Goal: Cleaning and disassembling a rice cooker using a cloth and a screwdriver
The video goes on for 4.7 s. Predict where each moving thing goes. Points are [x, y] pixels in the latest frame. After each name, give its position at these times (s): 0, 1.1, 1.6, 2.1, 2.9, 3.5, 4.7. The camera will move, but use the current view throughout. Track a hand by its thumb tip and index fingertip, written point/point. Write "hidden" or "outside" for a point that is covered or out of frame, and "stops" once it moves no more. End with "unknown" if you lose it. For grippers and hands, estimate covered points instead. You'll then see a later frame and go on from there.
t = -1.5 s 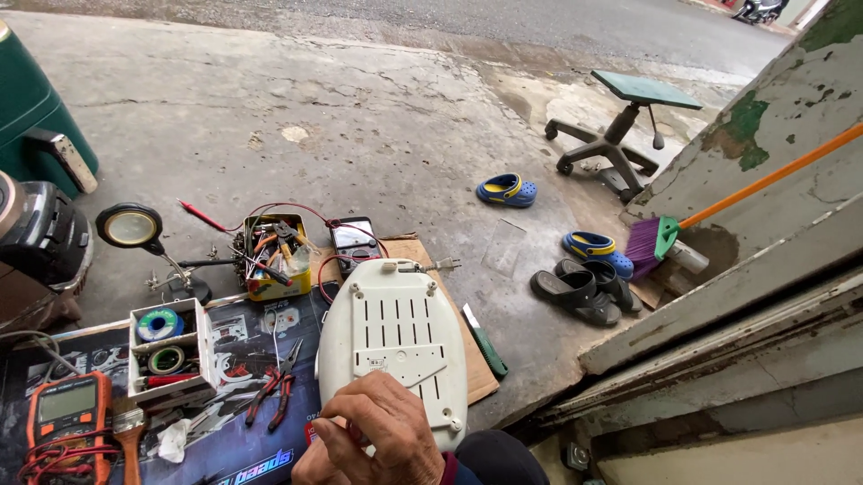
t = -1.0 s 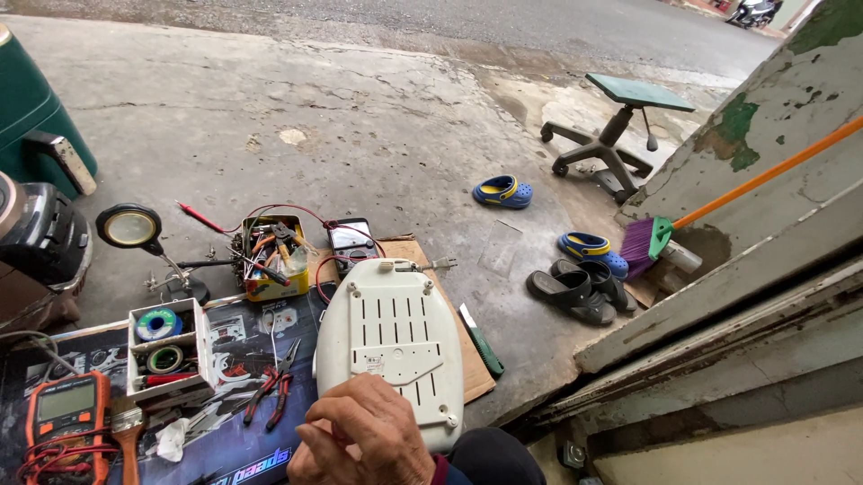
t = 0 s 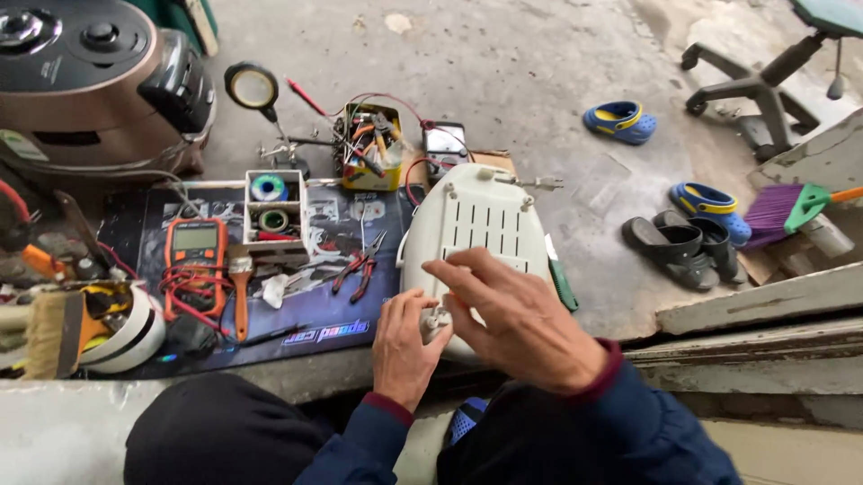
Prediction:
white rice cooker: [476, 242] [476, 242] [476, 242] [476, 242] [476, 242] [476, 242] [499, 265]
orange-handled screwdriver: hidden [485, 304] [539, 305] [588, 215] [580, 223] [611, 196] hidden
left hand: [450, 330]/[434, 302] [450, 324]/[446, 315] [448, 312]/[442, 312] [411, 232]/[408, 233] [421, 198]/[425, 202] [407, 203]/[409, 205] [487, 329]/[421, 272]
right hand: [453, 302]/[432, 265] [491, 292]/[480, 277] [568, 335]/[535, 312] [621, 214]/[623, 204] [588, 238]/[572, 222] [618, 211]/[606, 197] [554, 301]/[546, 283]

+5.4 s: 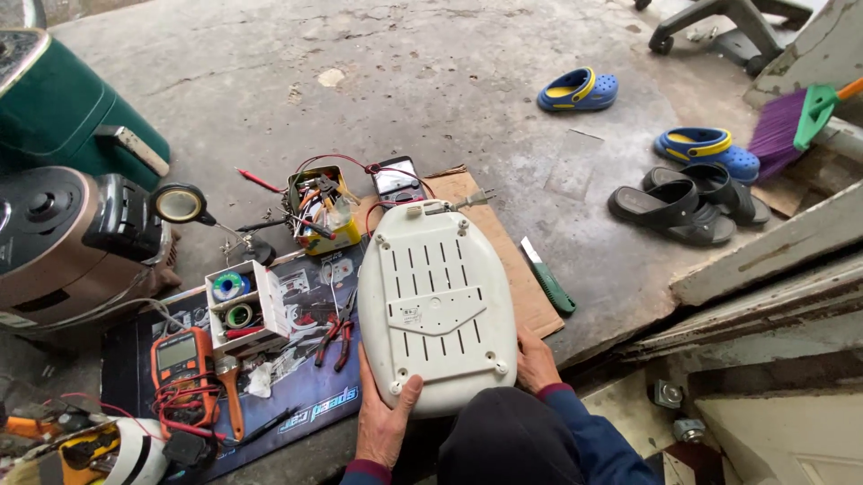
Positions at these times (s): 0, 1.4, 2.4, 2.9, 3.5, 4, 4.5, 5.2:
white rice cooker: [436, 304] [424, 273] [422, 296] stops
orange-handled screwdriver: hidden [505, 204] [564, 336] [631, 337] [628, 357] [624, 368] [619, 369] [607, 365]
left hand: [418, 382]/[362, 344] [353, 285]/[344, 262] [504, 374]/[499, 380] [509, 357]/[520, 358] [509, 367]/[517, 364] [507, 374]/[518, 377] [511, 377]/[521, 383] [515, 374]/[520, 379]
right hand: [507, 342]/[505, 323] [494, 209]/[487, 209] [552, 355]/[549, 347] [634, 369]/[634, 333] [652, 353]/[684, 347] [649, 356]/[679, 354] [648, 355]/[674, 352] [641, 349]/[668, 347]

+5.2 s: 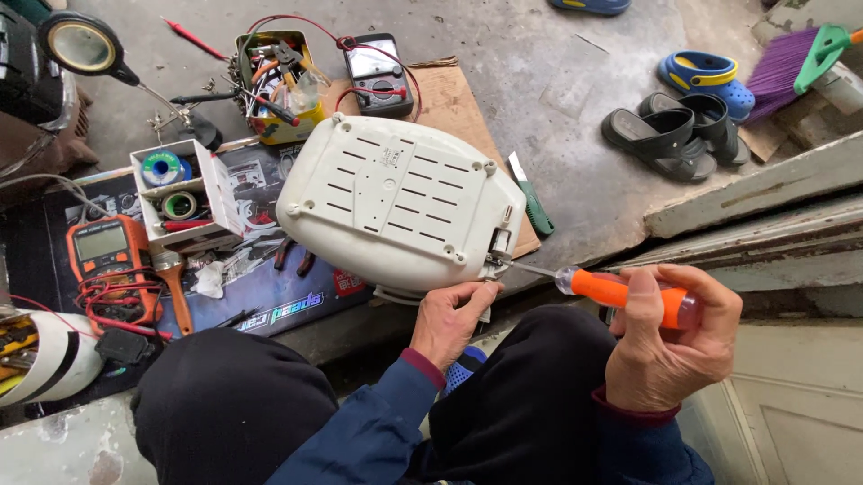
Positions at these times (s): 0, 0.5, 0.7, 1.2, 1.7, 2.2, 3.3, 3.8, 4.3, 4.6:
orange-handled screwdriver: [603, 287] [591, 281] [590, 280] [567, 238] [558, 236] [550, 236] [582, 210] [575, 204] [571, 201] [560, 193]
left hand: [494, 289]/[496, 294] [494, 289]/[495, 295] [493, 289]/[496, 293] [495, 288]/[499, 295] [493, 288]/[502, 291] [478, 258]/[475, 250] [544, 248]/[528, 238] [546, 242]/[532, 230] [541, 232]/[526, 224] [548, 234]/[522, 219]
right hand: [644, 273]/[674, 273] [621, 266]/[654, 264] [620, 266]/[652, 262] [570, 193]/[616, 226] [538, 236]/[563, 219] [550, 177]/[554, 226] [586, 132]/[539, 192] [572, 118]/[533, 174] [541, 147]/[555, 157] [535, 161]/[570, 167]

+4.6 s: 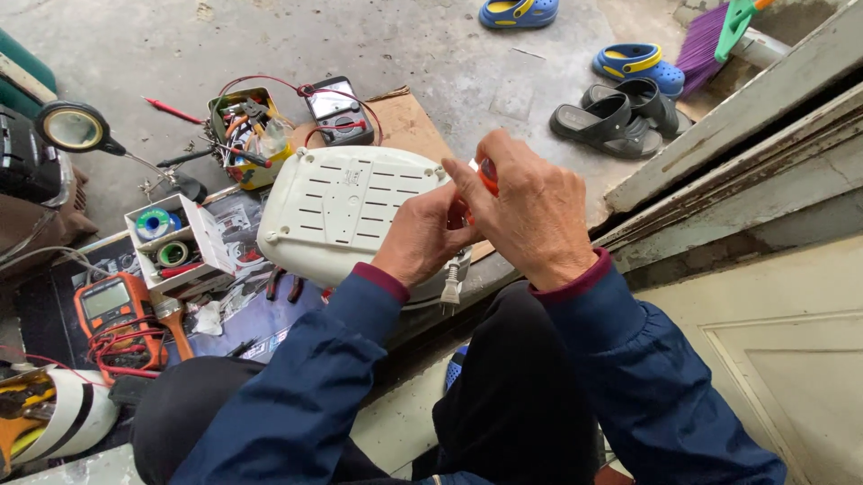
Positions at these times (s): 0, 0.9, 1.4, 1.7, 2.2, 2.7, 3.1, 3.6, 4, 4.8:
orange-handled screwdriver: [477, 189] [476, 188] [473, 195] [477, 187] [481, 198] [477, 179] [482, 184] [477, 203] [528, 188] [503, 208]
left hand: [489, 229]/[465, 221] [491, 229]/[469, 220] [495, 228]/[468, 220] [484, 230]/[466, 225] [478, 248]/[471, 239] [474, 254]/[454, 235] [456, 258]/[448, 245] [463, 259]/[450, 253] [457, 243]/[445, 244] [394, 263]/[395, 248]
right hand: [448, 165]/[483, 166] [454, 177]/[451, 168] [447, 179]/[446, 157] [452, 181]/[444, 160] [466, 180]/[454, 149] [450, 172]/[456, 134] [450, 178]/[462, 143] [461, 177]/[458, 155] [560, 140]/[558, 131] [515, 165]/[520, 159]

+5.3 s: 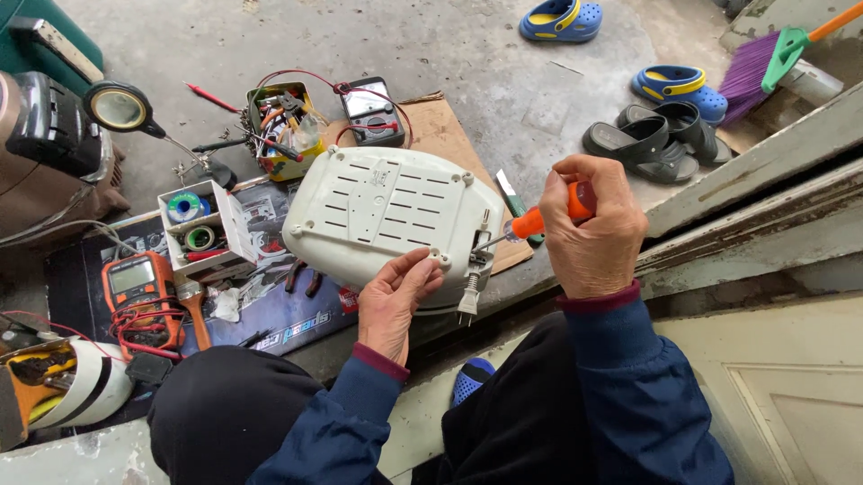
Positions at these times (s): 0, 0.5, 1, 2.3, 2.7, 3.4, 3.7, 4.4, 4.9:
orange-handled screwdriver: [538, 218] [535, 221] [509, 214] [489, 221] [498, 209] [480, 222] [480, 217] stops
left hand: [429, 264]/[425, 252] [424, 266]/[420, 262] [403, 227]/[398, 218] [393, 198]/[393, 195] [392, 200]/[392, 196] [393, 200]/[391, 197] [392, 198]/[390, 194] [489, 257]/[477, 252] [493, 250]/[458, 263]
right hand: [554, 176]/[559, 170] [551, 177]/[554, 172] [491, 185]/[498, 176] [485, 144]/[478, 204] [500, 132]/[462, 163] [469, 132]/[449, 145] [459, 138]/[457, 131] [463, 137]/[442, 165] [445, 150]/[433, 170]

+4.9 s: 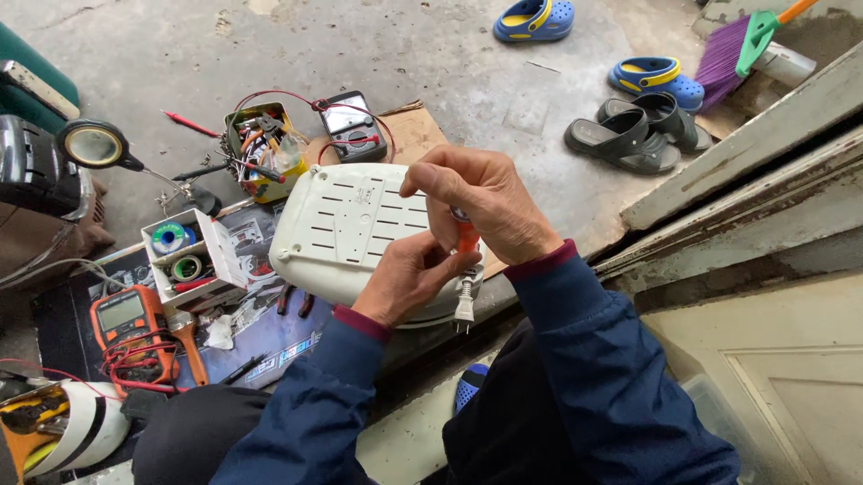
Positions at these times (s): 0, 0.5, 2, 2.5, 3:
orange-handled screwdriver: [465, 232] [466, 228] [481, 203] [512, 240] [586, 242]
left hand: [478, 260]/[445, 275] [474, 264]/[460, 265] [458, 273]/[453, 254] [456, 266]/[451, 253] [452, 262]/[450, 254]
right hand: [419, 168]/[409, 187] [423, 163]/[415, 172] [441, 169]/[453, 158] [487, 231]/[480, 197] [631, 229]/[630, 218]

